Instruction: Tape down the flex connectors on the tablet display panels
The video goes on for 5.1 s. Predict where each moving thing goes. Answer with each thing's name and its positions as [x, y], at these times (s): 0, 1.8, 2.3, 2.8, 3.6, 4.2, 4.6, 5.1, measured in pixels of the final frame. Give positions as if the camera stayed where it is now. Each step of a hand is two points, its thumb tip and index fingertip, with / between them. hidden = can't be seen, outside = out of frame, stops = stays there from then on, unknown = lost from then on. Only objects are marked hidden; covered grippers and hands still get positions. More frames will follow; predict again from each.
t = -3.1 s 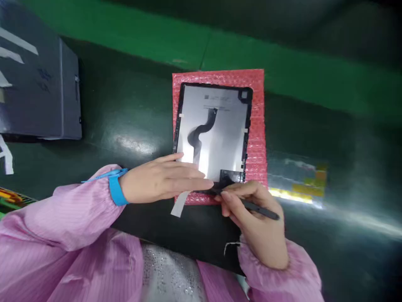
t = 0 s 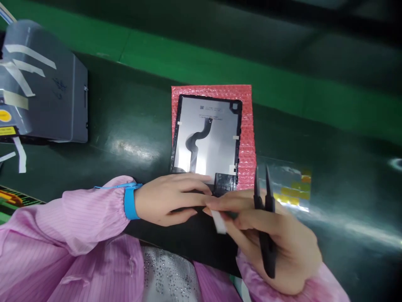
tablet display panel with flex cable: [207, 144] [207, 144] [195, 90] outside stops
pink bubble wrap sleeve: [214, 144] [214, 144] [207, 95] hidden hidden hidden hidden hidden
black tweezers: [265, 220] [228, 95] [300, 203] [305, 208] [350, 231] [359, 222] [358, 218] [357, 219]
white tape strip: [218, 220] hidden outside stops
clear film sheet with yellow tape pieces: [281, 185] hidden [233, 177] [242, 192] [253, 213] stops
left hand: [197, 210]/[216, 206] [185, 179]/[194, 166] [195, 157]/[217, 140] [217, 164]/[242, 144] [196, 193]/[218, 204] [198, 199]/[220, 205] [198, 199]/[217, 203] [198, 200]/[216, 202]
right hand: [218, 215]/[236, 237] [213, 85]/[236, 81] [265, 189]/[274, 190] [280, 201]/[275, 198] [315, 206]/[311, 209] [320, 198]/[319, 209] [322, 195]/[320, 209] [316, 198]/[316, 209]

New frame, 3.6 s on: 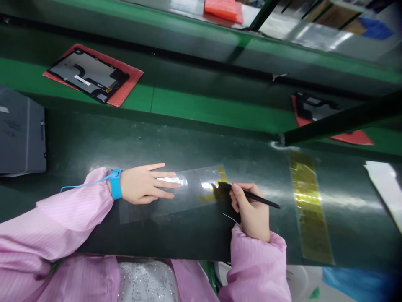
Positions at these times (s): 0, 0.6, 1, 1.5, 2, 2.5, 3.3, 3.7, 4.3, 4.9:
black tweezers: [252, 196] [254, 188] [253, 186] [253, 187] [252, 186] [252, 188] [262, 188] [230, 188] [256, 191] hidden
tablet display panel with flex cable: [323, 111] [323, 111] [323, 111] [323, 111] [323, 111] [323, 111] [323, 111] [323, 111] [323, 111] [250, 95]
pink bubble wrap sleeve: [328, 124] [328, 124] [328, 124] [328, 124] [328, 124] [328, 124] [328, 124] [328, 124] [328, 124] [251, 107]
white tape strip: outside outside outside outside outside outside outside outside outside [77, 180]
left hand: [157, 197]/[174, 201] [159, 201]/[176, 202] [159, 201]/[175, 201] [159, 202]/[174, 200] [159, 202]/[174, 201] [159, 202]/[175, 201] [159, 201]/[175, 199] [126, 168]/[137, 164] outside/[2, 212] [77, 185]/[90, 201]
right hand: [232, 185]/[234, 188] [232, 178]/[238, 187] [232, 176]/[239, 187] [231, 179]/[237, 187] [231, 176]/[237, 187] [229, 178]/[236, 187] [252, 178]/[246, 178] [216, 186]/[215, 177] [236, 186]/[239, 179] [261, 129]/[257, 130]

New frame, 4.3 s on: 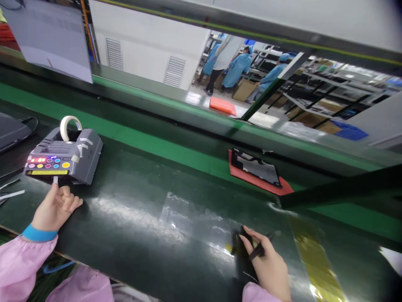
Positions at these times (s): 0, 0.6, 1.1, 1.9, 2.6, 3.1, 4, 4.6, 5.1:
black tweezers: [261, 247] hidden hidden [167, 215] [191, 200] [207, 198] [235, 195] [188, 195] [191, 226]
tablet display panel with flex cable: [256, 167] [246, 163] [236, 157] [160, 176] [180, 186] [174, 206] [199, 196] [163, 194] [162, 191]
pink bubble wrap sleeve: [258, 176] [248, 171] [233, 165] [146, 176] [152, 179] [157, 178] [165, 196] [164, 197] [167, 193]
white tape strip: [55, 182] [114, 192] [147, 177] [137, 172] [134, 166] [140, 164] [152, 174] [138, 168] [147, 220]
left hand: [60, 183]/[68, 201] [119, 196]/[118, 213] [151, 178]/[151, 195] [159, 185]/[142, 158] [157, 185]/[147, 156] [156, 185]/[152, 155] [155, 190]/[160, 167] [144, 174]/[148, 159] [142, 213]/[151, 219]
right hand: [241, 236]/[245, 233] [262, 191]/[258, 191] [257, 174]/[260, 175] [159, 206]/[164, 212] [182, 191]/[191, 183] [173, 188]/[176, 173] [215, 187]/[228, 191] [179, 188]/[190, 190] [193, 217]/[183, 220]

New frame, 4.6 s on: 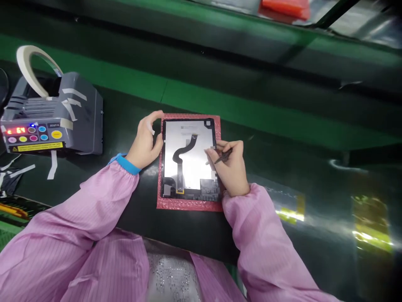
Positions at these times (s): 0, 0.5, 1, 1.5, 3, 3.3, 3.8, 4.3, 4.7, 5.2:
black tweezers: [221, 157] [231, 196] [228, 204] [219, 203] [217, 205] [216, 205] [216, 205] [225, 201] [234, 181] [195, 146]
white tape strip: [151, 128] [173, 192] [178, 197] [179, 193] [179, 195] [180, 194] [178, 201] [187, 197] [193, 184] [177, 158]
small yellow tape piece: hidden [191, 185] [190, 188] [183, 190] [182, 191] [182, 191] [183, 191] [181, 190] stops
left hand: [160, 136]/[164, 114] [165, 183]/[177, 189] [162, 188]/[181, 195] [163, 185]/[182, 193] [164, 185]/[186, 194] [164, 185]/[186, 193] [168, 187]/[183, 197] [170, 192]/[189, 193] [171, 189]/[193, 179] [174, 193]/[183, 190]
right hand: [208, 149]/[224, 150] [234, 187]/[218, 189] [213, 196]/[218, 201] [201, 197]/[207, 201] [199, 199]/[205, 202] [197, 200]/[204, 201] [197, 200]/[203, 201] [201, 203]/[207, 202] [199, 180]/[225, 184] [179, 154]/[191, 151]

